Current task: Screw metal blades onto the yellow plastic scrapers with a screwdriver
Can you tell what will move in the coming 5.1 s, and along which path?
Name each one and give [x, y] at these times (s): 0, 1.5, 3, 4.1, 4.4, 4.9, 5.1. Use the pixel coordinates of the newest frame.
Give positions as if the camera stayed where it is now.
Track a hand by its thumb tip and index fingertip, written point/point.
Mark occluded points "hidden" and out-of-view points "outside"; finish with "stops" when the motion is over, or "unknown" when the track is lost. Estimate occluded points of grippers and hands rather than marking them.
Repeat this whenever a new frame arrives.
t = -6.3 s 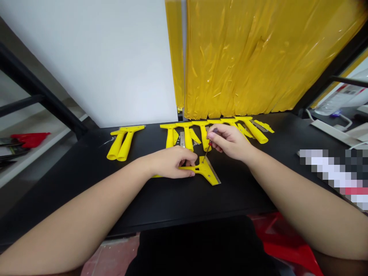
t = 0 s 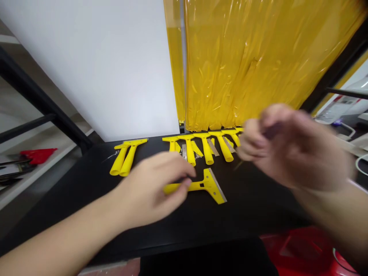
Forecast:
small red screwdriver: hidden [218, 179] [218, 169] [213, 171] [216, 171] [215, 172] [220, 170]
metal scraper blade: [218, 186] [223, 196] stops

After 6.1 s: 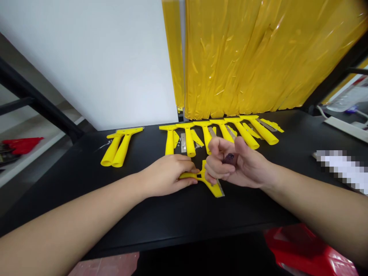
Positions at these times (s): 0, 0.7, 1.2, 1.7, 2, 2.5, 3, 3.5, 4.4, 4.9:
small red screwdriver: [227, 162] [226, 158] [222, 142] [220, 140] [225, 149] [213, 149] stops
metal scraper blade: [221, 188] [220, 188] [216, 173] [217, 172] [217, 178] stops
left hand: [197, 182]/[196, 179] [197, 182]/[195, 179] [196, 180]/[198, 173] [197, 178]/[198, 171] [197, 180]/[199, 174] stops
right hand: [227, 139]/[224, 161] [222, 139]/[225, 167] [208, 149]/[217, 149] [212, 146]/[212, 143] [219, 130]/[218, 126] [212, 138]/[216, 134] [210, 142]/[218, 139] [212, 140]/[218, 138] [216, 126]/[214, 133] [216, 125]/[218, 138]

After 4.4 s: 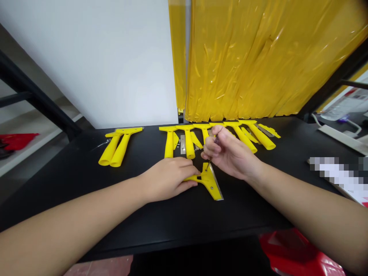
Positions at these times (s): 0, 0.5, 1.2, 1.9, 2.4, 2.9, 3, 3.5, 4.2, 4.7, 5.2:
yellow plastic scraper body: [193, 179] [193, 179] [193, 178] [194, 164] [195, 168] [196, 171] [196, 172] [200, 189] [204, 191] [201, 181] [191, 166]
small red screwdriver: [213, 150] [214, 150] [215, 148] [228, 139] hidden hidden hidden [225, 180] [224, 175] [229, 163] [226, 165]
small silver screw: [206, 170] [207, 170] [207, 170] [207, 165] [207, 162] hidden hidden hidden hidden hidden hidden
small silver screw: [212, 188] [212, 188] [211, 188] hidden hidden hidden hidden hidden [219, 200] [215, 192] [210, 172]
left hand: [196, 185]/[199, 178] [196, 184]/[199, 177] [196, 184]/[198, 177] [191, 167]/[196, 164] [192, 168]/[196, 169] [193, 171]/[199, 171] [193, 172]/[200, 172] [197, 192]/[208, 190] [200, 195]/[207, 189] [198, 185]/[203, 178] [193, 171]/[193, 164]
right hand: [218, 130]/[215, 136] [218, 129]/[218, 142] [221, 127]/[221, 138] [218, 146]/[220, 144] [208, 172]/[209, 170] [213, 171]/[216, 170] [213, 172]/[215, 170] [222, 203]/[222, 192] [218, 188]/[214, 190] [222, 171]/[220, 172] [221, 174]/[218, 173]

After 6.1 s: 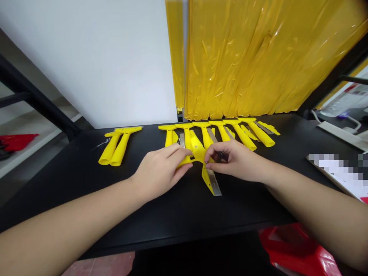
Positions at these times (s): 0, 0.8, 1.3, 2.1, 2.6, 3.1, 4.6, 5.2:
yellow plastic scraper body: [188, 159] [184, 157] [183, 157] [264, 156] [243, 153] [241, 154] [240, 155] [239, 157]
small red screwdriver: [221, 156] [232, 165] [218, 167] [239, 152] [257, 140] [249, 137] stops
metal scraper blade: [214, 182] [214, 182] [208, 183] [224, 193] hidden hidden [159, 143] [160, 143]
yellow plastic clamp plate: [206, 179] [206, 179] [201, 178] [211, 190] hidden hidden [154, 141] [156, 139]
left hand: [190, 165]/[189, 156] [186, 162]/[186, 157] [185, 160]/[186, 156] [210, 184]/[216, 172] [221, 198]/[222, 172] [156, 183]/[161, 163] [155, 143]/[155, 143] [154, 144]/[155, 144]
right hand: [206, 168]/[206, 163] [234, 171]/[235, 171] [215, 177]/[210, 171] [245, 114]/[248, 120] [243, 116]/[245, 122] [238, 119]/[242, 125] [237, 120]/[241, 125] [234, 121]/[241, 127]

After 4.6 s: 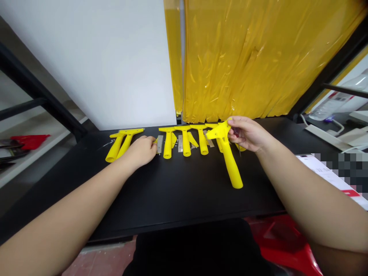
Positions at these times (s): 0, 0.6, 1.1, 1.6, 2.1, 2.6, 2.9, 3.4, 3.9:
left hand: [156, 144]/[155, 144] [155, 144]/[156, 145] [150, 143]/[152, 144] [151, 139]/[151, 136] [147, 141]/[149, 138] [154, 137]/[154, 137] [158, 139]/[159, 139] [156, 141]/[159, 140] [163, 142]/[158, 143]

